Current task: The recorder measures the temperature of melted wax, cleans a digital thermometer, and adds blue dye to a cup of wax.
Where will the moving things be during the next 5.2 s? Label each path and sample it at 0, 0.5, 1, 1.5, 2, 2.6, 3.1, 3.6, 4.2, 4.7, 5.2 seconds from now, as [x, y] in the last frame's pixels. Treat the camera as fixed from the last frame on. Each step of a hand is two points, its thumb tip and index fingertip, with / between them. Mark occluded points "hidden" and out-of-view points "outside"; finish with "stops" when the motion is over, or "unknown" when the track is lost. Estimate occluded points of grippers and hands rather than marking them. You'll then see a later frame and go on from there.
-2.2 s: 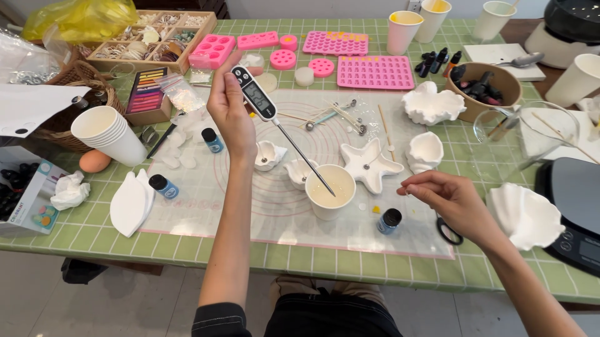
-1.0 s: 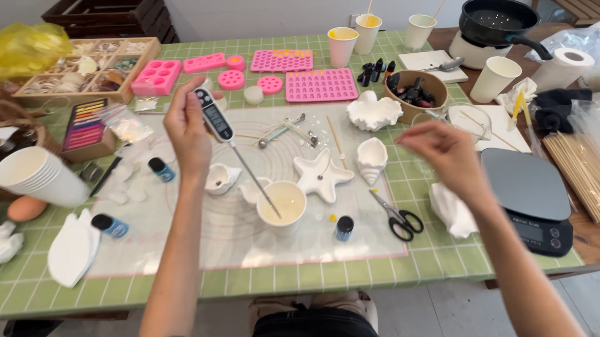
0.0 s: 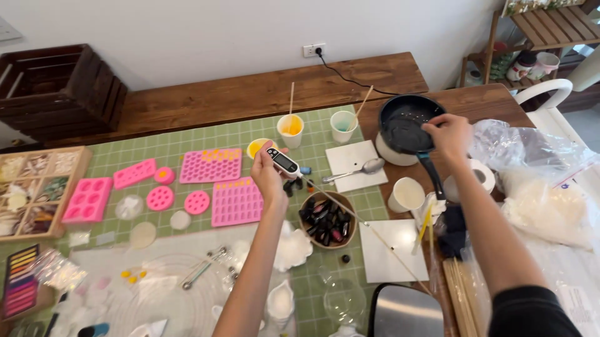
digital probe thermometer: [297, 174] [306, 152] [306, 153] [315, 142] [315, 141] [328, 157] [331, 156] [330, 161] [355, 172] [344, 190] [312, 223]
crumpled white tissue: [429, 208] [429, 208] [429, 208] [429, 208] [429, 208] [429, 208] [429, 208] [411, 198] [420, 197] [409, 197] [389, 209]
left hand: [262, 150]/[272, 140] [271, 138]/[275, 127] [273, 141]/[276, 132] [282, 131]/[286, 122] [282, 130]/[286, 121] [295, 143]/[299, 134] [297, 141]/[302, 131] [296, 146]/[300, 136] [325, 161]/[320, 151] [314, 188]/[303, 180] [278, 231]/[265, 223]
right hand: [425, 126]/[432, 123] [404, 120]/[403, 116] [394, 125]/[387, 124] [391, 119]/[392, 127] [389, 131]/[388, 125] [416, 208]/[418, 201] [417, 203]/[419, 201] [416, 199]/[424, 197] [428, 220]/[419, 220] [419, 204]/[399, 194] [390, 214]/[376, 204]

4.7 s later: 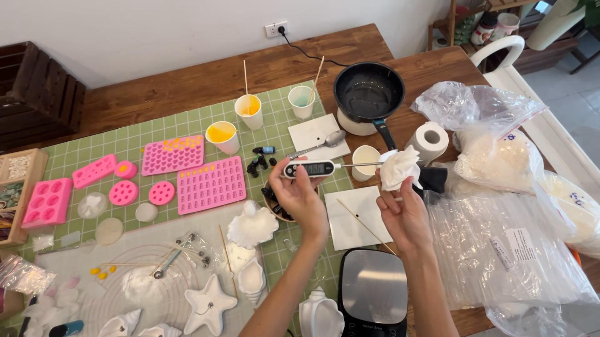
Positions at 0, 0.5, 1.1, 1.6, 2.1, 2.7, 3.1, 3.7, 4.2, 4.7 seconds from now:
digital probe thermometer: [333, 168] [302, 210] [236, 309] [131, 334] outside outside outside outside [101, 297] outside
crumpled white tissue: [399, 168] [372, 196] [324, 270] [243, 328] outside outside outside outside [413, 220] hidden
left hand: [301, 169]/[289, 160] [267, 222]/[253, 214] [203, 321]/[194, 310] outside outside outside outside outside [43, 317]/[33, 310] outside
right hand: [411, 175]/[389, 167] [382, 189]/[367, 179] [346, 247]/[345, 232] [278, 294]/[272, 282] [256, 305]/[258, 297] outside/[192, 327] [242, 322]/[240, 304] [314, 306]/[312, 292] [418, 202]/[447, 193] unknown

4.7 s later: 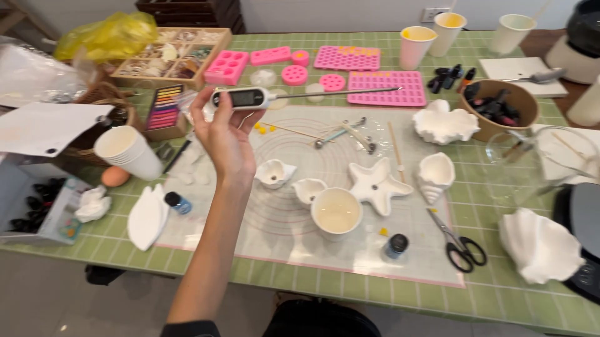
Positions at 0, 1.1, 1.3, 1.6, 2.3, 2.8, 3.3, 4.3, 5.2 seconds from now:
digital probe thermometer: [265, 96] [230, 148] [229, 148] [229, 144] [212, 145] [212, 147] [52, 246] [128, 208] [128, 208]
small blue bottle: [394, 250] [394, 250] [394, 250] [394, 250] [394, 250] [394, 250] [394, 250] [394, 250] [361, 194]
black bottle cap: [398, 242] [398, 242] [398, 242] [398, 242] [398, 242] [398, 242] [398, 242] [398, 242] [366, 183]
left hand: [222, 97]/[212, 90] [161, 138]/[149, 128] [162, 136]/[148, 126] [162, 132]/[145, 121] [137, 134]/[123, 125] [130, 139]/[112, 130] outside [154, 209]/[149, 209] [361, 215]/[345, 191]

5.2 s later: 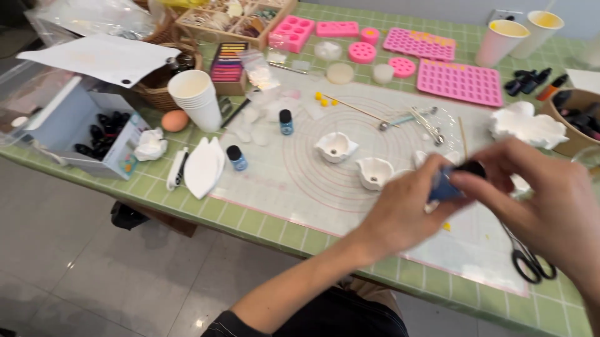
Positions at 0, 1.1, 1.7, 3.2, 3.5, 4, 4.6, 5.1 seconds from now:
small blue bottle: [445, 184] [390, 121] [404, 108] [410, 118] [416, 122] [417, 120] [414, 122] [418, 127]
black bottle cap: [472, 172] [413, 96] [431, 88] [436, 87] [440, 95] hidden hidden hidden
left hand: [466, 204]/[447, 176] [405, 128]/[397, 113] [417, 114]/[416, 108] [408, 112]/[419, 125] [410, 111]/[422, 128] [410, 117]/[423, 127] [421, 129]/[424, 122] [425, 134]/[427, 124]
right hand: [462, 183]/[472, 164] [412, 112]/[397, 94] [427, 100]/[427, 87] [424, 113]/[427, 86] [436, 112]/[431, 95] [500, 63]/[488, 55] [445, 126]/[439, 103] [449, 128]/[451, 116]

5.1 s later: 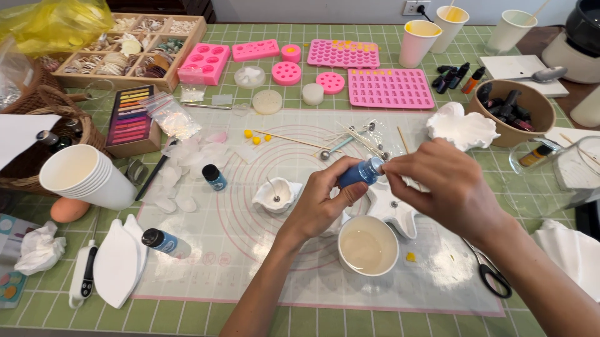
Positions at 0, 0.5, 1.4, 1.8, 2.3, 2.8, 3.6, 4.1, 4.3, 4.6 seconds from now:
small blue bottle: [360, 174] [360, 178] [374, 187] [375, 190] [367, 179] [364, 178] [371, 183] [359, 172] [346, 178] [338, 184]
black bottle cap: hidden hidden hidden hidden hidden hidden hidden [411, 192] [394, 193] hidden
black-handled scissors: [484, 268] [488, 264] [441, 236] [436, 230] [442, 227] [497, 267] [508, 279] stops
left hand: [368, 189]/[368, 172] [370, 200]/[364, 173] [375, 200]/[381, 172] [366, 200]/[381, 174] [373, 196]/[373, 166] [377, 197]/[370, 166] [381, 203]/[378, 172] [370, 179]/[363, 160] [355, 186]/[349, 164] [352, 195]/[343, 171]
right hand: [393, 180]/[391, 167] [502, 281]/[518, 279] [426, 262]/[477, 259] [433, 253]/[486, 255] [440, 251]/[482, 249] [513, 285]/[521, 258] [450, 229]/[452, 226] [377, 185]/[381, 168] [363, 190]/[367, 175] [356, 192]/[358, 184]

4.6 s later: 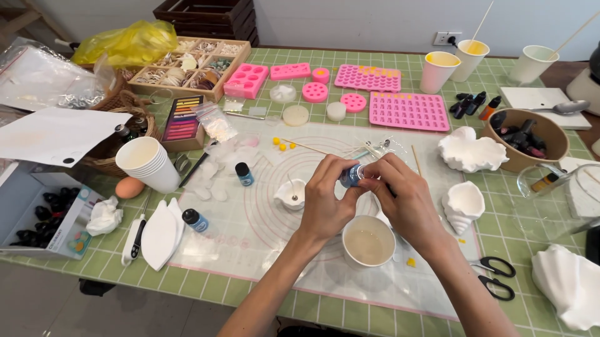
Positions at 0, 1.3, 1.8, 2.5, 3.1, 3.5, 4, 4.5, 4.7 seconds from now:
small blue bottle: [352, 176] [355, 200] [352, 210] [356, 207] [352, 214] [356, 213] [364, 218] stops
black bottle cap: hidden hidden [406, 205] [405, 206] [405, 227] [405, 239] [393, 259] stops
left hand: [363, 186]/[356, 164] [361, 219]/[358, 187] [356, 225]/[356, 197] [355, 221]/[360, 195] [340, 225]/[356, 202] [339, 226]/[362, 202] [348, 226]/[368, 204] [347, 228]/[364, 210] [346, 230]/[364, 212]
right hand: [366, 184]/[368, 177] [367, 207]/[370, 200] [370, 211]/[365, 202] [377, 207]/[373, 201] [413, 221]/[401, 219] [386, 259]/[390, 206] [360, 266]/[374, 227] stops

